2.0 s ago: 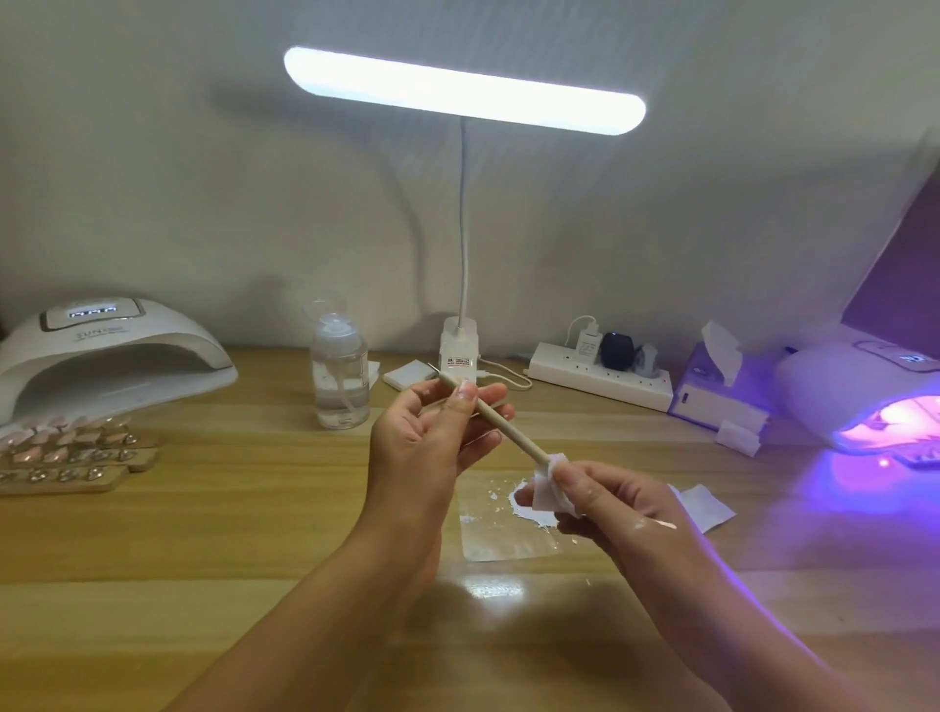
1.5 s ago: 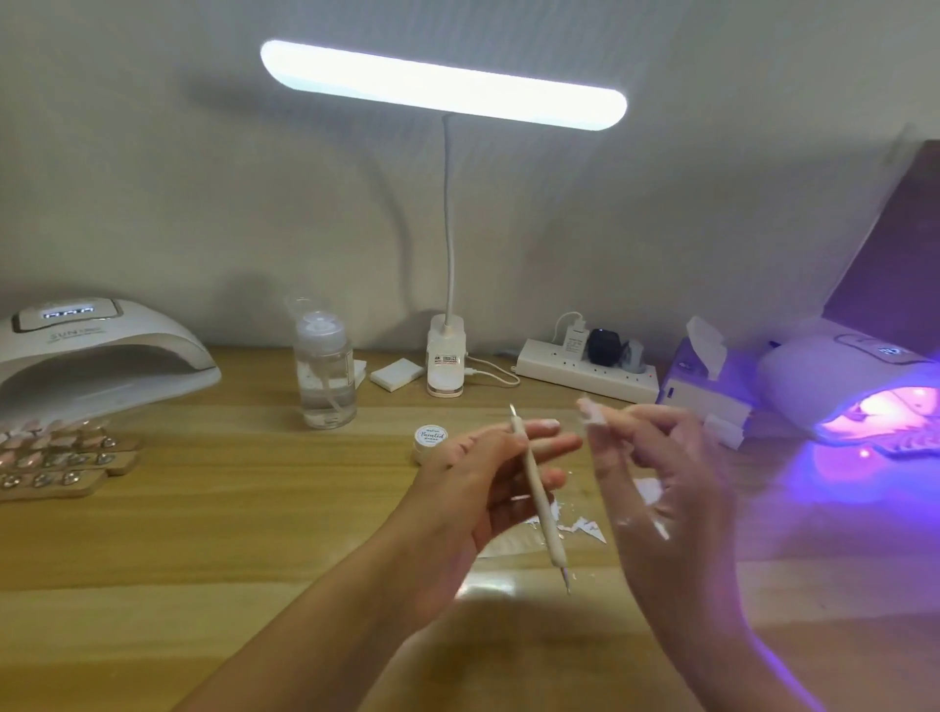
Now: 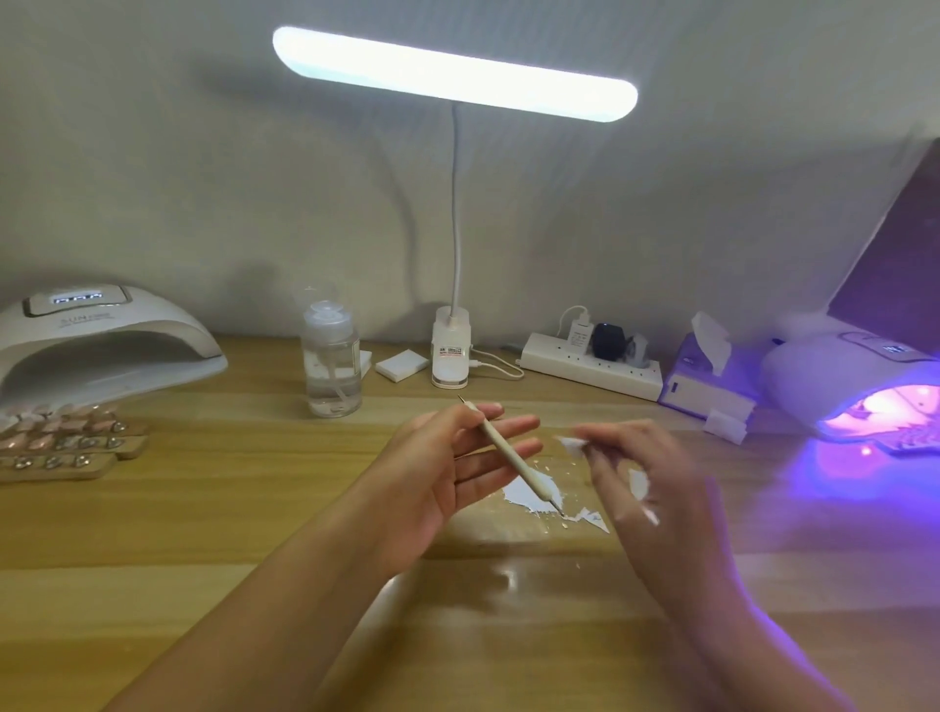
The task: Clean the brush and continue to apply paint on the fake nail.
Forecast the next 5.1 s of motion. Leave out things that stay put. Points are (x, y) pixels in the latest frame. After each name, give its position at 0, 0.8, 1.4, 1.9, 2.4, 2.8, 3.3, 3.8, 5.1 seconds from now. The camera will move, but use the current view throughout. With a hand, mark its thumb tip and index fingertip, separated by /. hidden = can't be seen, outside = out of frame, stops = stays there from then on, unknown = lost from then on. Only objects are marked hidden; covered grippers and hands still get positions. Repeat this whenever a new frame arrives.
white dotting tool: (513, 457) (493, 424) (489, 426) (452, 405) (539, 443) (677, 477) (671, 492) (659, 495) (660, 495)
small white wipe: (573, 445) (539, 456) (506, 466) (589, 433) (569, 426) stops
wooden holder strip with fake nails: (50, 467) (50, 467) (50, 467) (50, 467) (50, 467) (50, 467) (50, 467) (50, 467) (87, 516)
left hand: (487, 416)/(507, 411) (465, 378)/(477, 381) (482, 392)/(483, 398) (439, 357)/(433, 364) (506, 408)/(526, 409) (581, 486)/(578, 495) (524, 509)/(497, 478) (499, 471)/(489, 464) (49, 555)/(46, 524)
right hand: (588, 452)/(567, 440) (545, 489)/(520, 469) (535, 476)/(504, 454) (590, 421)/(595, 445) (531, 487)/(539, 400) (647, 431)/(631, 451) (629, 476)/(653, 494) (619, 477)/(637, 492) (607, 455)/(625, 476)

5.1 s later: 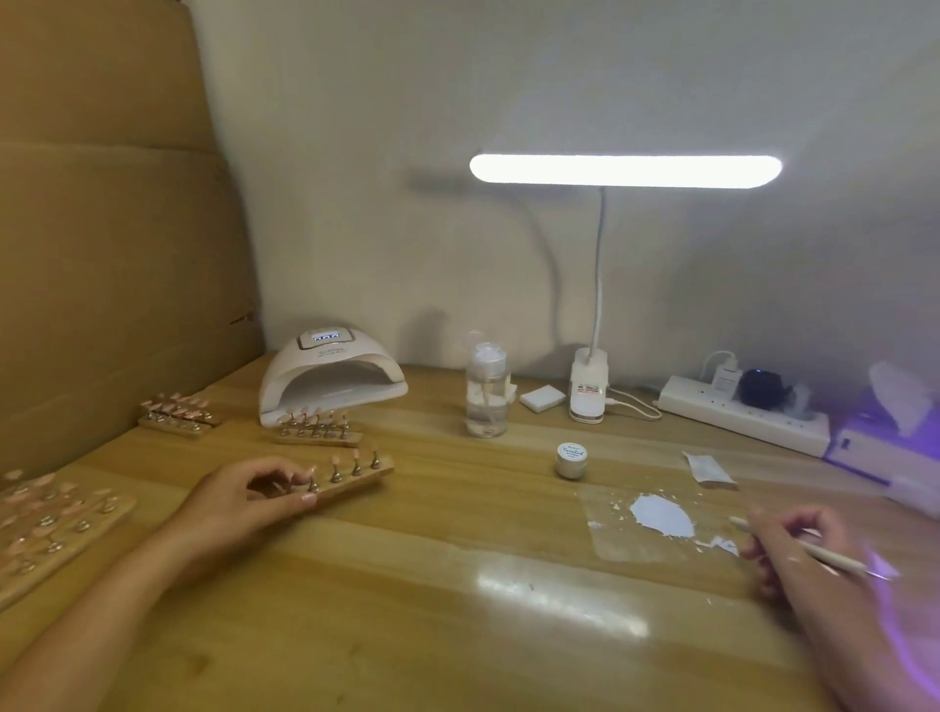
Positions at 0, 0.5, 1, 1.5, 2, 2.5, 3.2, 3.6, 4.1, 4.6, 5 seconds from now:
white dotting tool: (811, 551) (836, 546) (797, 565) (772, 557) (757, 579) (764, 595) (722, 609) (721, 604) (816, 547) (755, 522) (743, 529)
wooden holder strip with fake nails: (335, 482) (683, 613) (676, 582) (656, 549) (627, 583) (649, 582) (650, 588) (651, 586) (647, 581) stops
pink fake nail on metal stand: (355, 464) (712, 611) (706, 592) (669, 557) (597, 578) (622, 556) (624, 566) (624, 566) (620, 563) (619, 553) (620, 551)
left hand: (317, 502)/(315, 482) (645, 593)/(654, 570) (634, 570)/(647, 540) (625, 522)/(630, 498) (652, 553)/(667, 548) (648, 583)/(643, 514) (648, 597)/(655, 528) (647, 599)/(655, 528) (644, 598)/(635, 519) (625, 568)/(629, 540) (628, 566)/(629, 551)
right hand: (748, 501)/(768, 525) (798, 485)/(783, 513) (721, 526)/(716, 545) (675, 593)/(687, 527) (676, 583)/(689, 515) (694, 618)/(702, 550) (681, 594)/(685, 551) (678, 592)/(688, 547) (759, 500)/(761, 512) (721, 518)/(733, 525) (706, 516)/(719, 525)

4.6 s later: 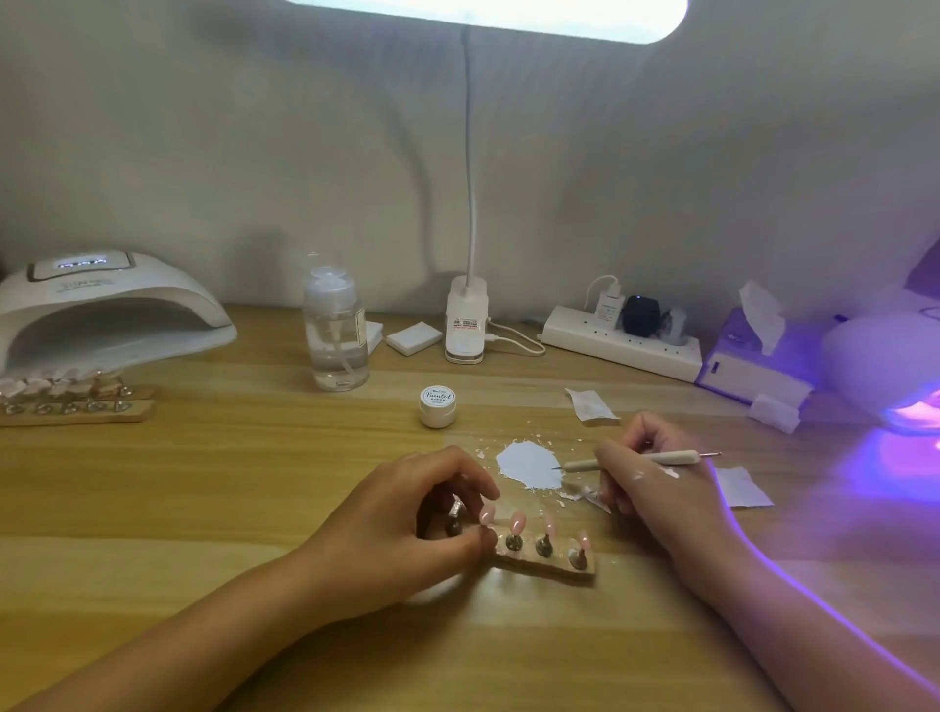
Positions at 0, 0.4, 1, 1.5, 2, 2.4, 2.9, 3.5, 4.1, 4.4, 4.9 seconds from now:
white dotting tool: (634, 461) (622, 469) (671, 458) (625, 463) (620, 469) (618, 472) (618, 474) (621, 474) (640, 460) (641, 457) (624, 468)
wooden holder strip with fake nails: (515, 549) (516, 548) (515, 547) (513, 547) (513, 546) (512, 545) (446, 530) (451, 480) stops
pink fake nail on metal stand: (486, 521) (487, 518) (485, 520) (485, 521) (486, 519) (486, 518) (416, 511) (427, 464) stops
left hand: (494, 537)/(498, 504) (497, 536)/(498, 517) (498, 536)/(508, 489) (502, 543)/(512, 476) (509, 544)/(508, 490) (496, 539)/(494, 523) (420, 549)/(431, 513) (435, 484)/(439, 461) (435, 475)/(436, 456) (440, 470)/(432, 463) (437, 463)/(431, 464)
right hand: (600, 460)/(613, 467) (584, 460)/(598, 468) (632, 396)/(649, 438) (583, 429)/(607, 449) (589, 452)/(610, 471) (585, 446)/(608, 472) (586, 448)/(610, 473) (591, 454)/(610, 474) (617, 413)/(626, 443) (595, 411)/(598, 423) (585, 439)/(597, 458)

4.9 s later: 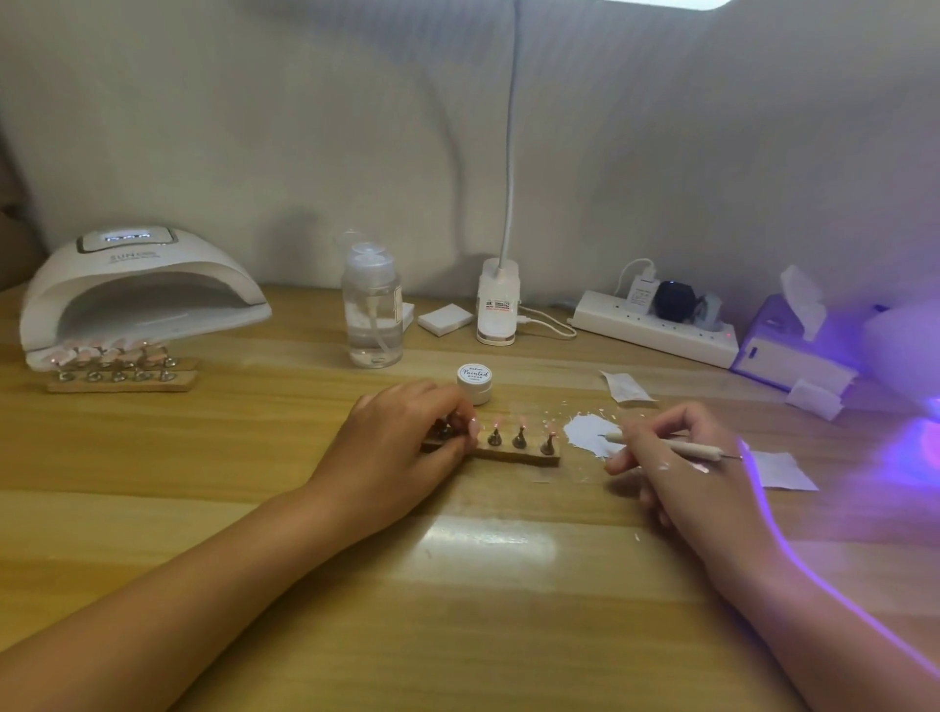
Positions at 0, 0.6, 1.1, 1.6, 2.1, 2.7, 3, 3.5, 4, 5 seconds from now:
white dotting tool: (668, 446) (694, 441) (643, 468) (633, 471) (635, 469) (684, 447) (658, 452) (666, 458) (636, 469) (631, 472)
wooden holder strip with fake nails: (495, 446) (515, 444) stops
pink fake nail on metal stand: (472, 430) (531, 481) (522, 472) stops
left hand: (479, 436)/(476, 437) (531, 486)/(532, 483) (526, 483)/(522, 479) (521, 485)/(521, 478) (520, 487)/(522, 482) (523, 485)/(530, 480) (517, 487)/(524, 488) stops
right hand: (628, 417)/(639, 436) (655, 389)/(661, 405) (560, 438)/(593, 464) (554, 438)/(582, 469) (559, 437)/(585, 467) (631, 416)/(650, 432) (619, 424)/(640, 447) (586, 400)/(593, 423) (558, 450)/(587, 470) (552, 452)/(583, 479)

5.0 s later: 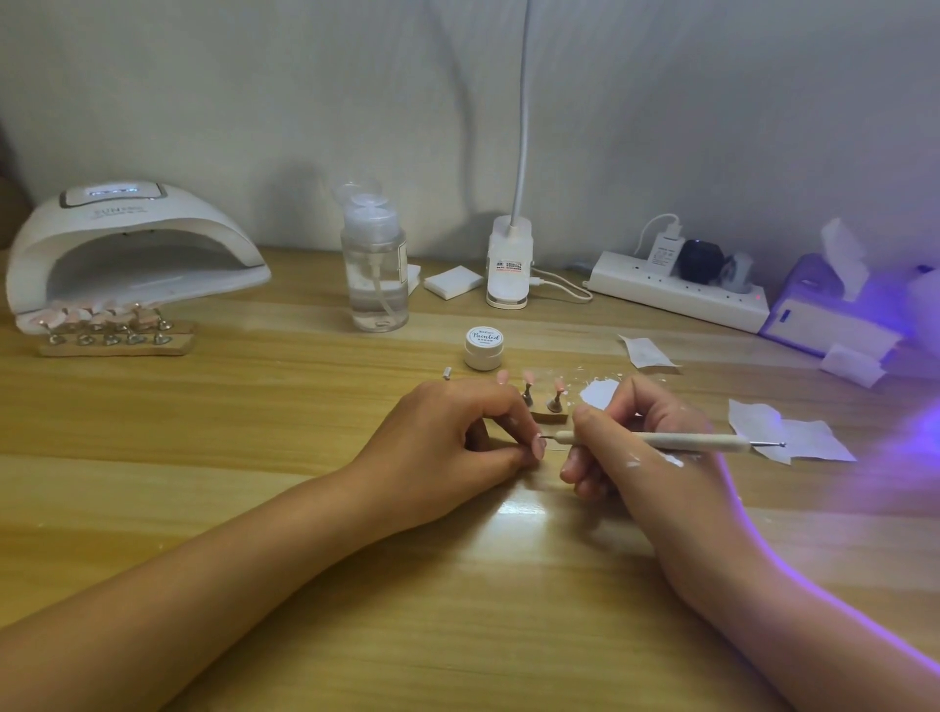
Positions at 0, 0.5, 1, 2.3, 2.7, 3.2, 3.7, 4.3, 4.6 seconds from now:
white dotting tool: (658, 440) (732, 406) (696, 422) (657, 444) (657, 444) (736, 409) (701, 417) (672, 440) (660, 445)
right hand: (570, 418)/(605, 447) (673, 369)/(684, 385) (643, 397)/(663, 416) (571, 422)/(606, 446) (572, 419)/(606, 446) (668, 337)/(683, 375) (646, 393)/(673, 416) (580, 407)/(619, 435) (575, 425)/(609, 444)

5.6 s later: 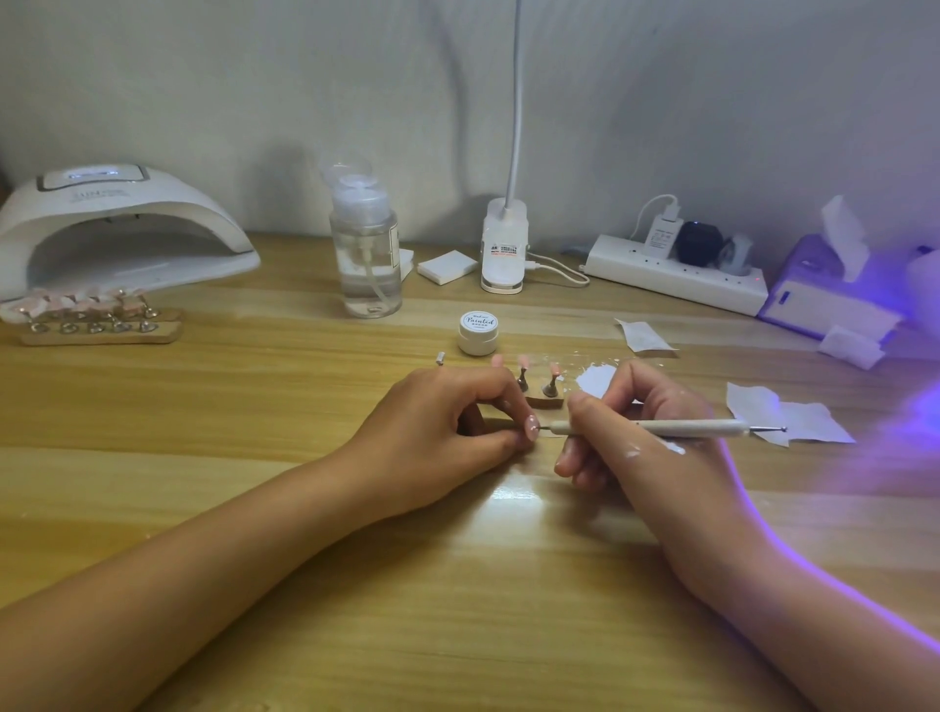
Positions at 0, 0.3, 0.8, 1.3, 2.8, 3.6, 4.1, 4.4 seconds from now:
right hand: (568, 405)/(604, 429) (569, 403)/(603, 428) (575, 411)/(610, 428) (572, 423)/(616, 442) (567, 416)/(606, 439) (578, 406)/(619, 430) (574, 395)/(611, 424) (570, 384)/(605, 424)

